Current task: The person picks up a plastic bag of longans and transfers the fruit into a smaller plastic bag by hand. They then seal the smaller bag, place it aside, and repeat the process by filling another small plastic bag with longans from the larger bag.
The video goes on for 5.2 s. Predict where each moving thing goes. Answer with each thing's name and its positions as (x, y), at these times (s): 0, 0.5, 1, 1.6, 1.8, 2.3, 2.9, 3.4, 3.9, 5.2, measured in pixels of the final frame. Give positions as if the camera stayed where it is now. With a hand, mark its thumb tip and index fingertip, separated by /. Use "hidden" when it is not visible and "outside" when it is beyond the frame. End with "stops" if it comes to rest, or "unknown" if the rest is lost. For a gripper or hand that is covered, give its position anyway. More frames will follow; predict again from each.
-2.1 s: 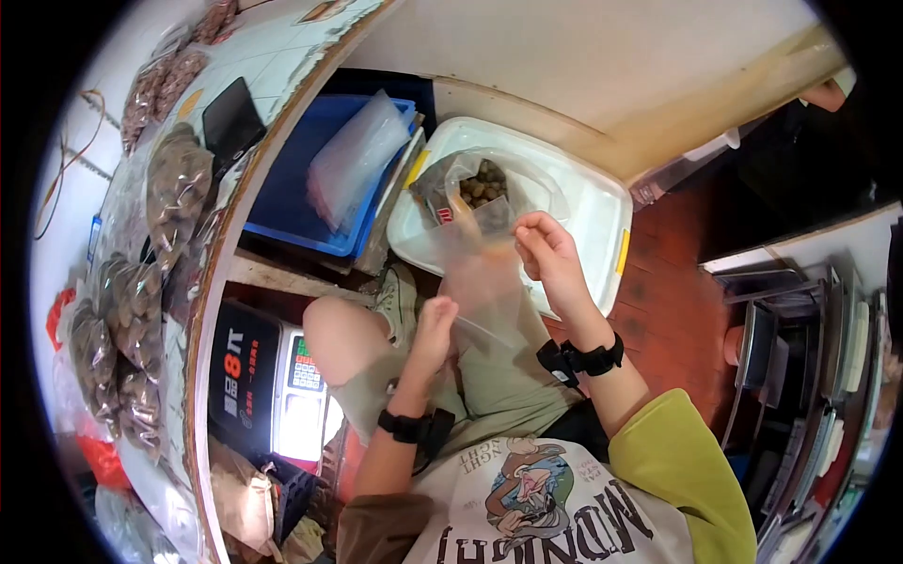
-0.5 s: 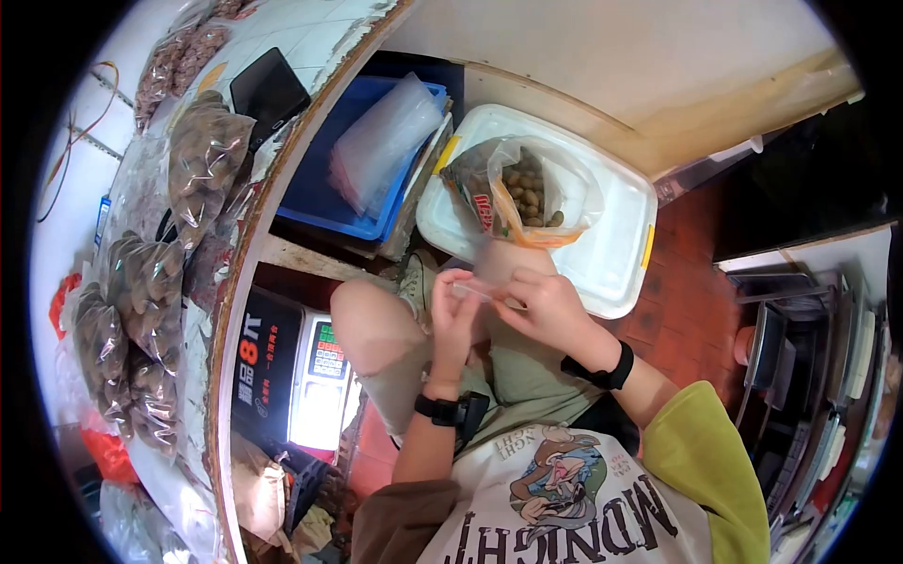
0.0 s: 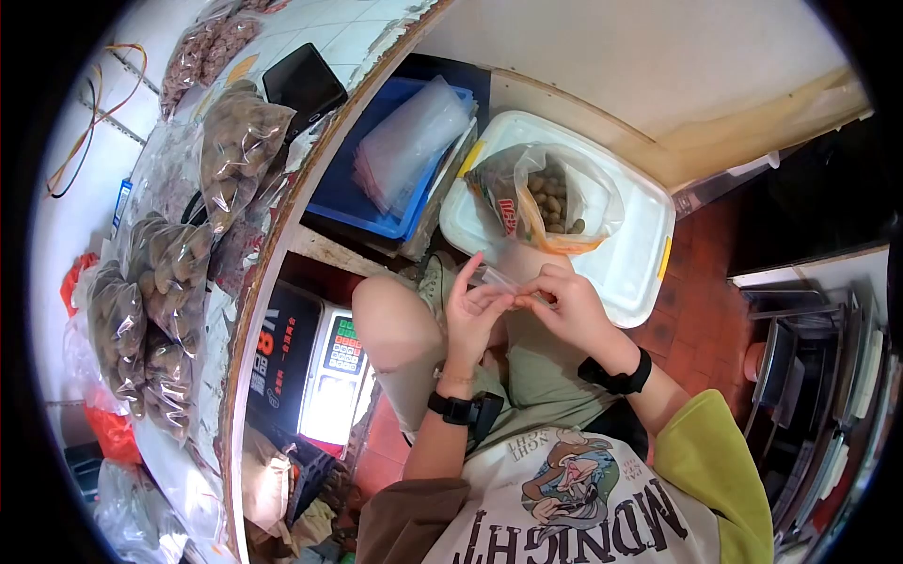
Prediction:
small clear zip bag: (499, 282) (510, 299) (582, 323) (665, 344) (675, 379) (664, 382) (623, 382) (608, 385) (527, 370) (530, 196)
left hand: (509, 293)/(478, 251) (516, 300)/(486, 253) (586, 309)/(577, 269) (717, 314)/(734, 277) (720, 342)/(737, 311) (697, 349)/(714, 318) (645, 350)/(662, 308) (629, 327)/(629, 292) (526, 300)/(519, 283) (505, 178)/(503, 162)
right hand: (526, 299)/(526, 291) (531, 302)/(535, 298) (589, 323)/(600, 315) (695, 309)/(699, 306) (700, 326)/(702, 333) (677, 334)/(678, 336) (631, 336)/(630, 333) (613, 332)/(618, 325) (544, 335)/(550, 321) (569, 218)/(574, 216)

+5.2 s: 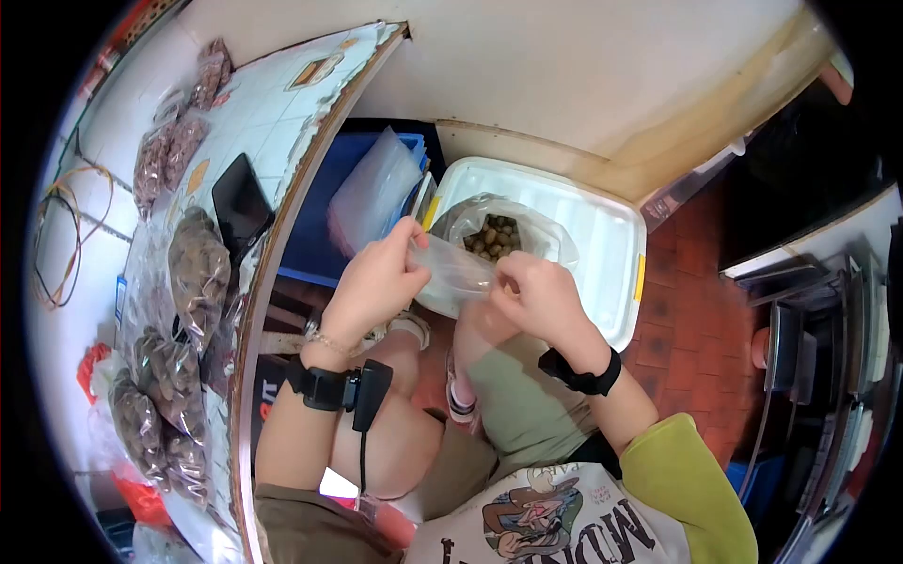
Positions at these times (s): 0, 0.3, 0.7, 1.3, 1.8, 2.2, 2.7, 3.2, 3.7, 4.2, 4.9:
small clear zip bag: (454, 274) (459, 256) (409, 197) (469, 236) (419, 220) (379, 240) (395, 318) (425, 287) (414, 281) stops
large plastic bag of longans: (499, 237) (499, 237) (499, 237) (499, 237) (499, 237) (495, 242) (484, 222) (483, 245) stops
left hand: (423, 265)/(421, 249) (419, 219)/(407, 203) (358, 185)/(360, 177) (429, 234)/(418, 228) (372, 188)/(366, 189) (348, 213)/(346, 214) (381, 275)/(377, 273) (391, 267)/(380, 268) (379, 257)/(371, 257) (398, 263)/(387, 260) (395, 251)/(389, 248)
right hand: (500, 285)/(506, 280) (506, 261)/(516, 262) (463, 227)/(483, 235) (500, 270)/(513, 280) (490, 263)/(495, 266) (469, 291)/(480, 270) (432, 253)/(426, 233) (458, 262)/(472, 268) (450, 284)/(475, 296) (452, 289)/(466, 298) (443, 283)/(455, 289)

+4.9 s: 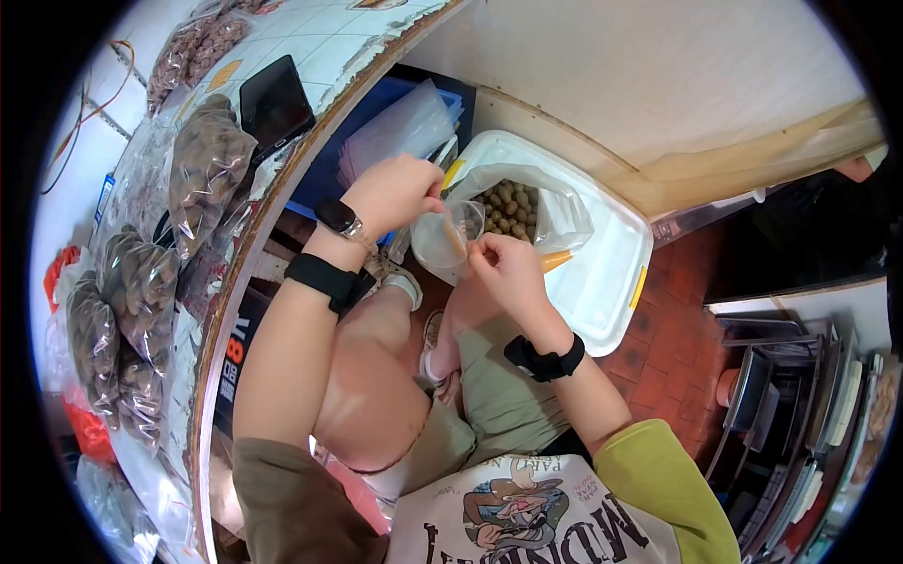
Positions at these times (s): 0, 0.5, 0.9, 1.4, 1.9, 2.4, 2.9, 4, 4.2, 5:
small clear zip bag: (446, 237) (443, 239) (449, 243) (443, 251) (437, 253) (440, 247) (443, 249) stops
handful of longans: hidden hidden hidden hidden hidden hidden hidden (513, 226) (518, 225) (479, 230)
left hand: (431, 197)/(425, 192) (438, 197)/(435, 193) (439, 201)/(438, 203) (427, 215)/(441, 217) (414, 218)/(436, 208) (421, 212)/(435, 211) (421, 211)/(442, 205) stops
right hand: (473, 241)/(481, 252) (484, 222)/(495, 195) (478, 252)/(483, 187) (462, 238)/(476, 191) (474, 249)/(475, 214) (478, 256)/(473, 228) (468, 259)/(467, 233) (510, 200)/(503, 199) (519, 195)/(508, 196) (476, 199)/(456, 208)

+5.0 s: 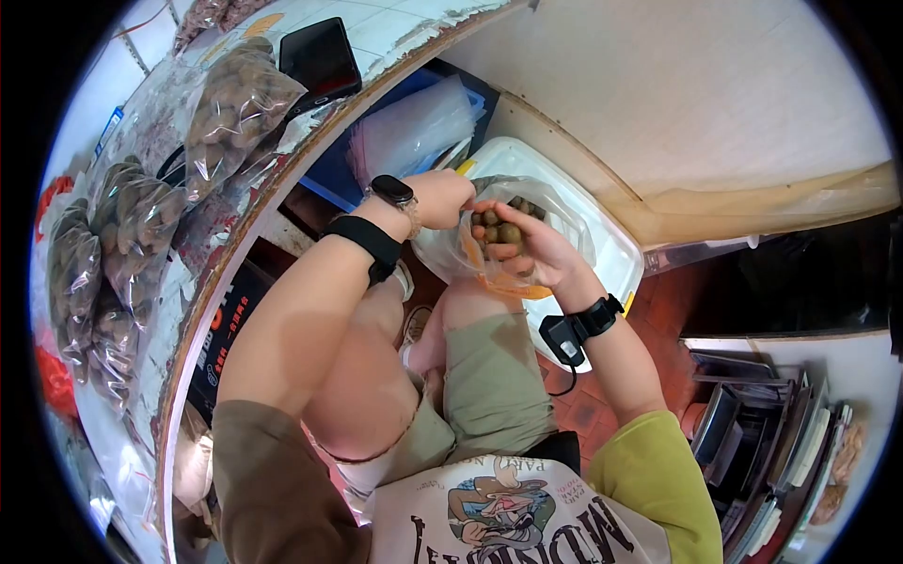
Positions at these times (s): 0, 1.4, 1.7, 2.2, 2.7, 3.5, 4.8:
handful of longans: (497, 230) (449, 254) (446, 254) (444, 249) stops
right hand: (500, 199)/(477, 205) (492, 209)/(472, 214) (541, 182)/(522, 182) (534, 213)/(519, 214) (503, 254)/(500, 206) (476, 241)/(480, 209) (477, 251)/(475, 233)

